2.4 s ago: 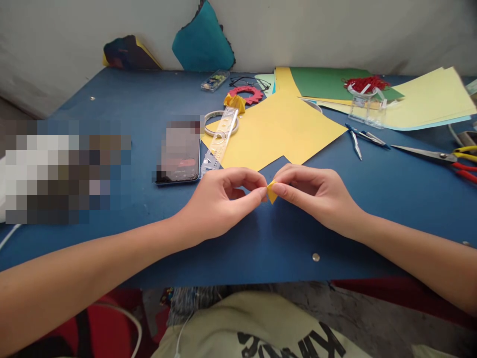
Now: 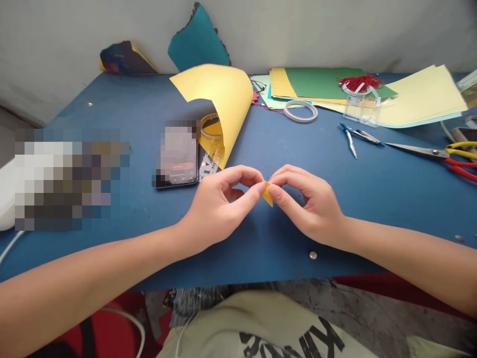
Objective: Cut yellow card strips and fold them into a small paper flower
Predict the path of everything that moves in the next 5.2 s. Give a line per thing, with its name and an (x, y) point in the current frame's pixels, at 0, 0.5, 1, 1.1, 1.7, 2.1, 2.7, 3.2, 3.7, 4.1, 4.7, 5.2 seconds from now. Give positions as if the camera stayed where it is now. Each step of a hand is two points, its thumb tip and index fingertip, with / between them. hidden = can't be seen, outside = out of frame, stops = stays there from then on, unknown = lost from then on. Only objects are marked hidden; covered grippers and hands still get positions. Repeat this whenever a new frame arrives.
small folded yellow paper piece: (267, 194) (263, 183) (260, 190) (260, 190) (260, 189) (259, 187) (259, 189) (265, 184) (264, 184) (267, 184) (261, 182) (262, 194)
left hand: (266, 187)/(265, 188) (266, 188)/(266, 194) (253, 186)/(260, 195) (255, 189)/(260, 192) (262, 189)/(275, 196) (260, 186)/(269, 188) (261, 186)/(267, 189) (259, 193)/(266, 190) (257, 187)/(266, 187) (257, 192)/(268, 191) (258, 190)/(262, 195) (257, 194)/(258, 204)
right hand: (269, 191)/(272, 204) (265, 194)/(271, 205) (266, 186)/(265, 193) (267, 186)/(266, 194) (269, 196)/(263, 195) (275, 194)/(269, 199) (271, 193)/(265, 197) (272, 185)/(266, 182) (270, 188)/(268, 186) (270, 187)/(269, 184) (265, 190)/(267, 185) (267, 192)/(266, 197)

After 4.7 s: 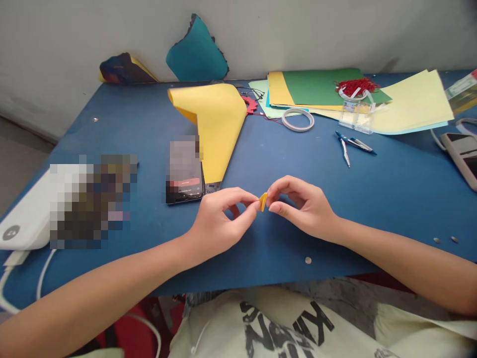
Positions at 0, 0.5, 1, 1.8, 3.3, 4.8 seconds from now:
small folded yellow paper piece: (263, 201) (264, 211) (263, 205) hidden (269, 199) hidden
left hand: (261, 208)/(265, 212) (260, 211)/(261, 219) (260, 212)/(263, 220) (264, 207)/(275, 217) (257, 211)/(264, 214) unknown
right hand: (267, 208)/(269, 203) (268, 209)/(268, 214) (268, 209)/(266, 212) (266, 213)/(258, 209) (269, 204)/(267, 203) (230, 156)/(221, 152)

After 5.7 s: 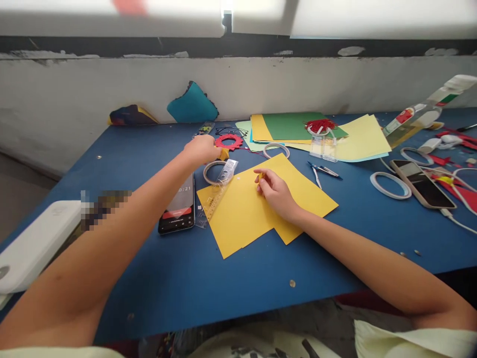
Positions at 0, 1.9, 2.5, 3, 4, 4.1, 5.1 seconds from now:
small folded yellow paper piece: (259, 178) (260, 178) (247, 187) (248, 201) (244, 203) stops
folded yellow paper flower: (222, 154) (267, 163) stops
partly assembled yellow paper flower: hidden hidden (241, 180) (239, 208) (238, 211) (238, 212) (234, 212)
left hand: (224, 151)/(216, 152) (223, 153)/(227, 151) (244, 183)/(244, 187) (247, 206)/(247, 205) (238, 214)/(242, 215) (238, 215)/(242, 218) (234, 214)/(241, 210)
right hand: (260, 179)/(253, 173) (261, 179)/(254, 175) (255, 199)/(242, 191) (250, 205)/(240, 200) (245, 209)/(244, 203) (245, 209)/(243, 203) (243, 204)/(241, 201)

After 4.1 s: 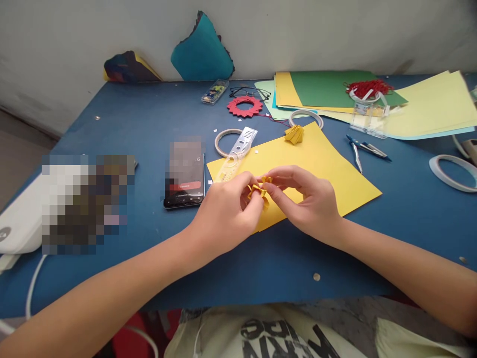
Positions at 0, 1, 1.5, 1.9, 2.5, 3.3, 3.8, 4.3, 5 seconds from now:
small folded yellow paper piece: (265, 181) (262, 177) (261, 180) (261, 178) (261, 181) (259, 184) (258, 185) stops
partly assembled yellow paper flower: (257, 192) (250, 191) (247, 192) (245, 197) (247, 198) (232, 195) (255, 199) stops
left hand: (256, 195)/(260, 199) (251, 193)/(260, 189) (252, 193)/(259, 189) (251, 189)/(257, 184) (253, 187)/(259, 190) (230, 193)/(228, 194) (247, 194)/(246, 198) (253, 194)/(250, 198) (252, 192)/(249, 197)
right hand: (267, 189)/(265, 181) (263, 182)/(260, 178) (263, 186)/(259, 183) (264, 184)/(260, 181) (267, 184)/(257, 175) (262, 187)/(254, 183) (262, 187)/(255, 184) (263, 189)/(251, 187) (262, 193)/(247, 186)

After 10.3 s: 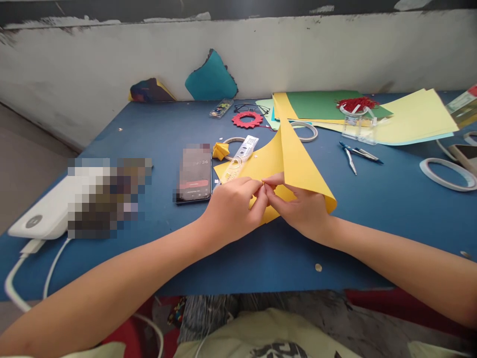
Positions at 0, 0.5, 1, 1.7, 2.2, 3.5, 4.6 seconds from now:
partly assembled yellow paper flower: (263, 190) (263, 188) (259, 187) (255, 184) (252, 182) (264, 189) (258, 182)
left hand: (263, 190)/(261, 197) (257, 184)/(253, 194) (254, 181)/(248, 196) (251, 183)/(257, 180) (247, 178)/(256, 173) (262, 187)/(266, 190) (258, 181)/(261, 174)
right hand: (267, 187)/(264, 185) (265, 185)/(261, 180) (262, 187)/(256, 178) (261, 182)/(256, 176) (260, 187)/(256, 177) (268, 179)/(270, 184) (262, 182)/(264, 182)

